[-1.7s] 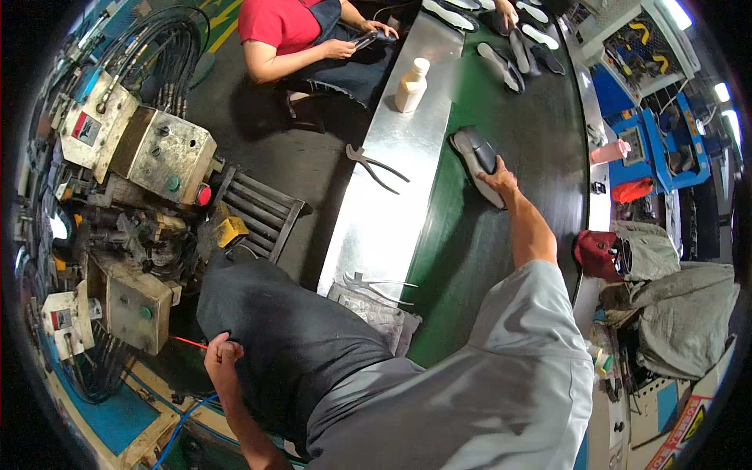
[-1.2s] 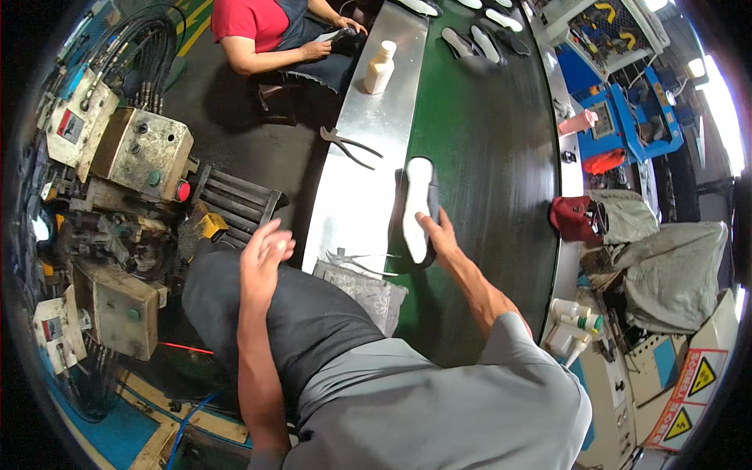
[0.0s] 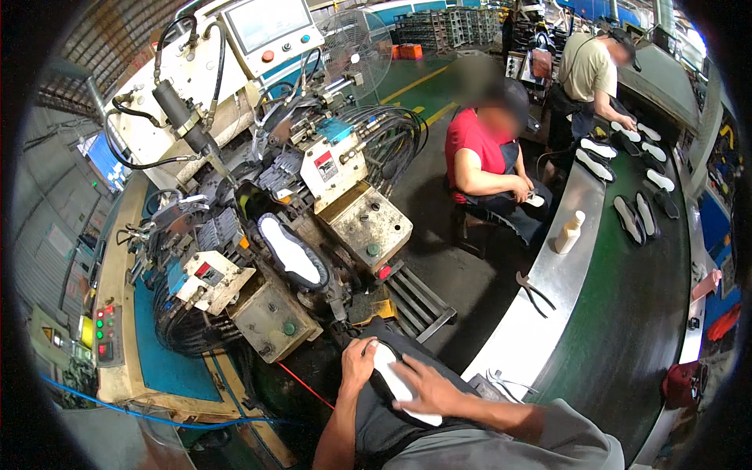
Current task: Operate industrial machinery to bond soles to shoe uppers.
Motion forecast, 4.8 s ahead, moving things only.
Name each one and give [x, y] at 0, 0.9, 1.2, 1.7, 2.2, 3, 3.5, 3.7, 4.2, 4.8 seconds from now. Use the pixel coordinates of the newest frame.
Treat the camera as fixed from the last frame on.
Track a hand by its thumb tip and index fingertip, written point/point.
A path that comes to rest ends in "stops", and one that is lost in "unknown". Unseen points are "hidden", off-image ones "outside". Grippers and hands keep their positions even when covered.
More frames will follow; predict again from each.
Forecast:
black shoe with white insole: [403, 382] [410, 311] [328, 261] [262, 243] [253, 238] [243, 210] hidden hidden hidden hidden
black shoe with white insole: [291, 250] [276, 236] [251, 235] [258, 361] [294, 368] [327, 350] [363, 367] [374, 367] [373, 370] [369, 377]
silver lasting pliers: [508, 383] [508, 383] [508, 383] [508, 383] [508, 383] [508, 383] [508, 383] [514, 375] [508, 371] [408, 377]
left hand: [374, 344]/[374, 337] [279, 248]/[281, 251] [272, 256]/[280, 254] [250, 395]/[286, 369] [292, 389]/[326, 373] [325, 369]/[345, 362] [374, 371]/[366, 361] [376, 390]/[374, 374] [383, 396]/[368, 386] [400, 407]/[368, 383]
right hand: [396, 404]/[393, 364] [427, 363]/[413, 335] [365, 318]/[339, 289] [304, 283]/[283, 259] [291, 271]/[273, 249] [258, 234]/[247, 214] [488, 352]/[489, 340] [514, 375]/[521, 358] [514, 378]/[516, 366] [432, 383]/[429, 373]

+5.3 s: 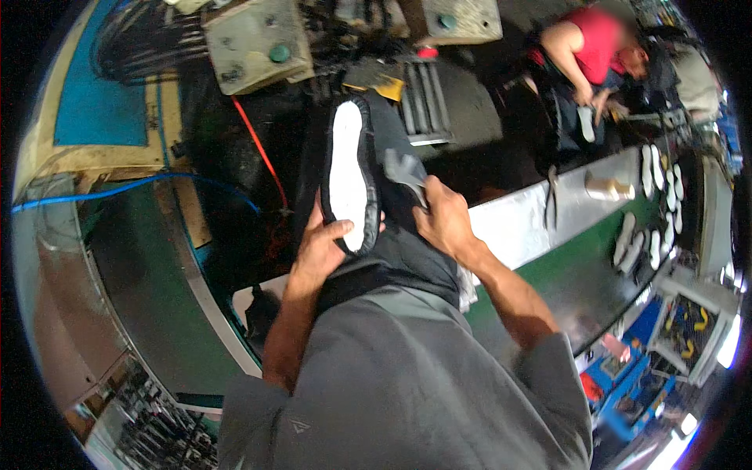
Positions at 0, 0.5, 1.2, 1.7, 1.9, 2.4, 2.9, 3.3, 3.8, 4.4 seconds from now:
black shoe with white insole: hidden hidden outside outside outside outside [404, 129] [384, 184] [384, 180] [193, 241]
black shoe with white insole: [350, 174] [144, 230] [125, 202] stops
silver lasting pliers: [411, 180] [375, 177] [396, 174] [408, 169] [405, 167] [401, 166] [447, 158] [411, 169] [394, 194] [469, 193]
left hand: [352, 227]/[344, 178] [165, 238]/[141, 233] [271, 69]/[267, 95] outside outside outside [374, 132]/[370, 115] [378, 212]/[364, 172] [389, 225]/[363, 171] [213, 247]/[194, 241]
right hand: [416, 206]/[424, 193] [400, 204]/[409, 194] [389, 203]/[400, 193] [393, 200]/[404, 190] [393, 199]/[404, 190] [388, 198]/[401, 190] [437, 190]/[446, 182] [424, 192]/[430, 181] [416, 210]/[420, 195] [457, 207]/[458, 206]

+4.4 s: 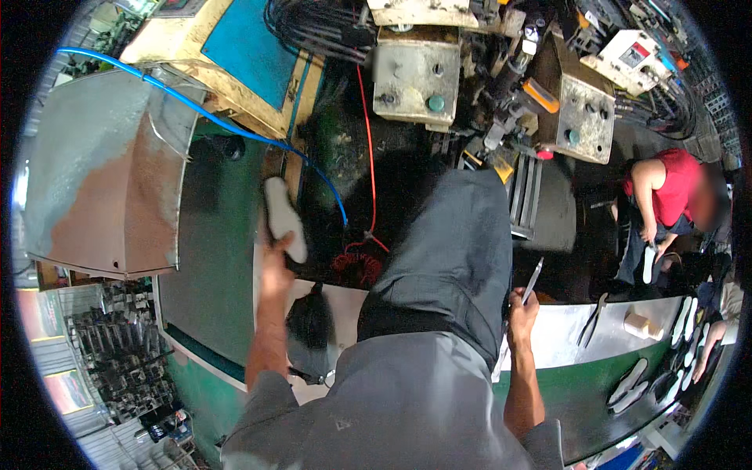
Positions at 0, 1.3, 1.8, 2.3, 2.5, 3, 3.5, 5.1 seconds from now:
silver lasting pliers: [530, 286] [533, 340] [533, 340] [533, 340] hidden hidden hidden hidden
clear drinking bottle with metal lid: outside outside outside outside outside [131, 4] [127, 13] [112, 5]
left hand: [292, 233]/[273, 218] [493, 303]/[503, 300] [499, 327]/[502, 325] [414, 63]/[401, 77] outside [128, 3]/[118, 24] [138, 6]/[126, 21] outside/[109, 13]
right hand: [512, 293]/[514, 293] [460, 391]/[467, 398] [499, 395]/[494, 398] [530, 266]/[542, 261] [525, 244]/[536, 241] [537, 264]/[534, 266] [527, 278]/[525, 283] [531, 280]/[529, 281]

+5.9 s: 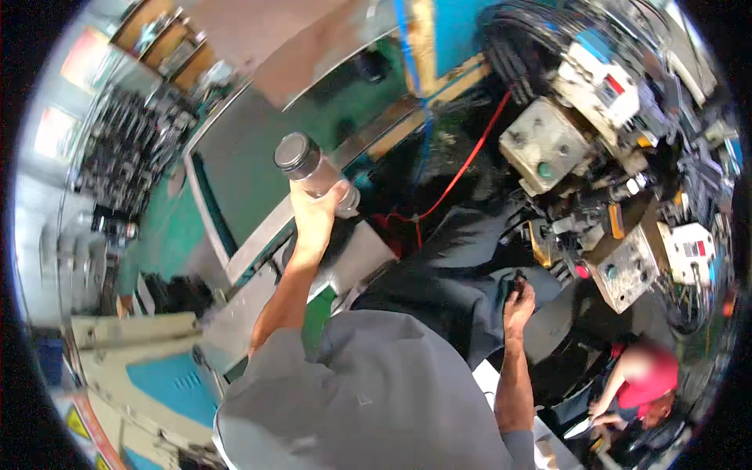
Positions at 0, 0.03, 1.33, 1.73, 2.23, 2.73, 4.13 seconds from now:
black shoe with white insole: outside outside outside outside outside outside [438, 463]
clear drinking bottle with metal lid: [315, 174] [297, 189] [219, 329] [219, 329] hidden hidden hidden
left hand: [345, 180]/[320, 158] [329, 196]/[302, 176] [251, 337]/[239, 331] [304, 217]/[307, 212] outside [490, 6]/outside [499, 255]/[502, 256]
right hand: [515, 290]/[520, 280] [515, 290]/[520, 279] [511, 275]/[513, 265] [503, 283]/[507, 274] [504, 304]/[511, 298] [501, 304]/[512, 300] [412, 435]/[407, 456]

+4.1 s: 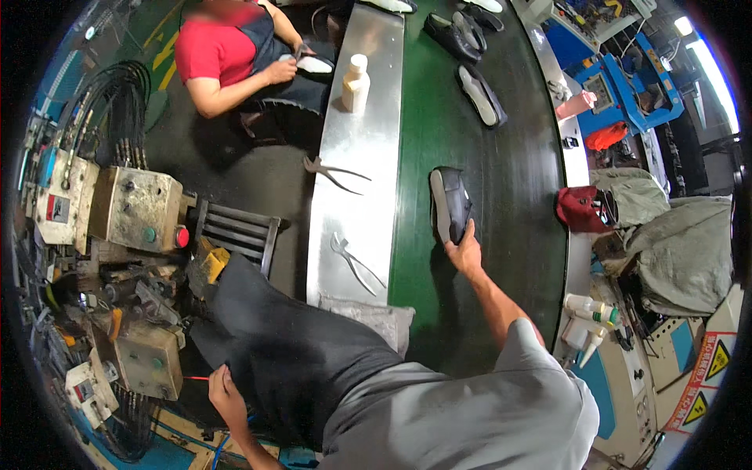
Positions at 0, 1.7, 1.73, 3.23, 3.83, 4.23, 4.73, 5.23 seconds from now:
black shoe with white insole: [450, 206] [225, 431] [225, 431] [230, 405] [241, 395] [243, 384] [236, 406] [211, 421]
left hand: [225, 376]/[224, 368] [219, 384]/[203, 360] [219, 383]/[204, 360] [224, 355]/[220, 334] [238, 345]/[224, 325] [279, 367]/[257, 349] [289, 376]/[263, 346] [252, 370]/[241, 354]
right hand: [446, 239]/[472, 217] [240, 391]/[214, 350] [240, 390]/[213, 350] [239, 354]/[219, 322] [237, 346]/[225, 318] [289, 352]/[285, 318] [320, 378]/[275, 373] [292, 394]/[265, 382]

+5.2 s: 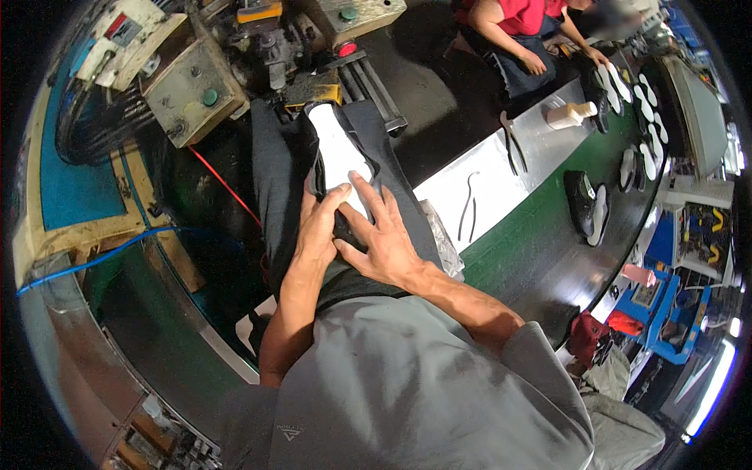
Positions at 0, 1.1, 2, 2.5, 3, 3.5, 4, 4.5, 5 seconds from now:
black shoe with white insole: [341, 162] [330, 174] [332, 175] [331, 178] [332, 172] [333, 172] [335, 180] [332, 172] [299, 190]
silver lasting pliers: [469, 206] [365, 157] [342, 140] [350, 164] [362, 204] [350, 174] [350, 179] [354, 197] [381, 150]
left hand: [344, 184]/[334, 164] [335, 185]/[300, 168] [324, 167]/[305, 162] [342, 193]/[312, 166] [350, 215]/[310, 181] [340, 197]/[308, 178] [347, 206]/[309, 179] [354, 215]/[311, 183] [279, 147]/[277, 117]
right hand: [351, 241]/[346, 205] [380, 172]/[397, 181] [360, 153]/[378, 151] [364, 173]/[381, 171] [386, 209]/[393, 194] [368, 190]/[386, 187] [359, 190]/[379, 188] [364, 209]/[384, 204] [383, 171]/[398, 186]

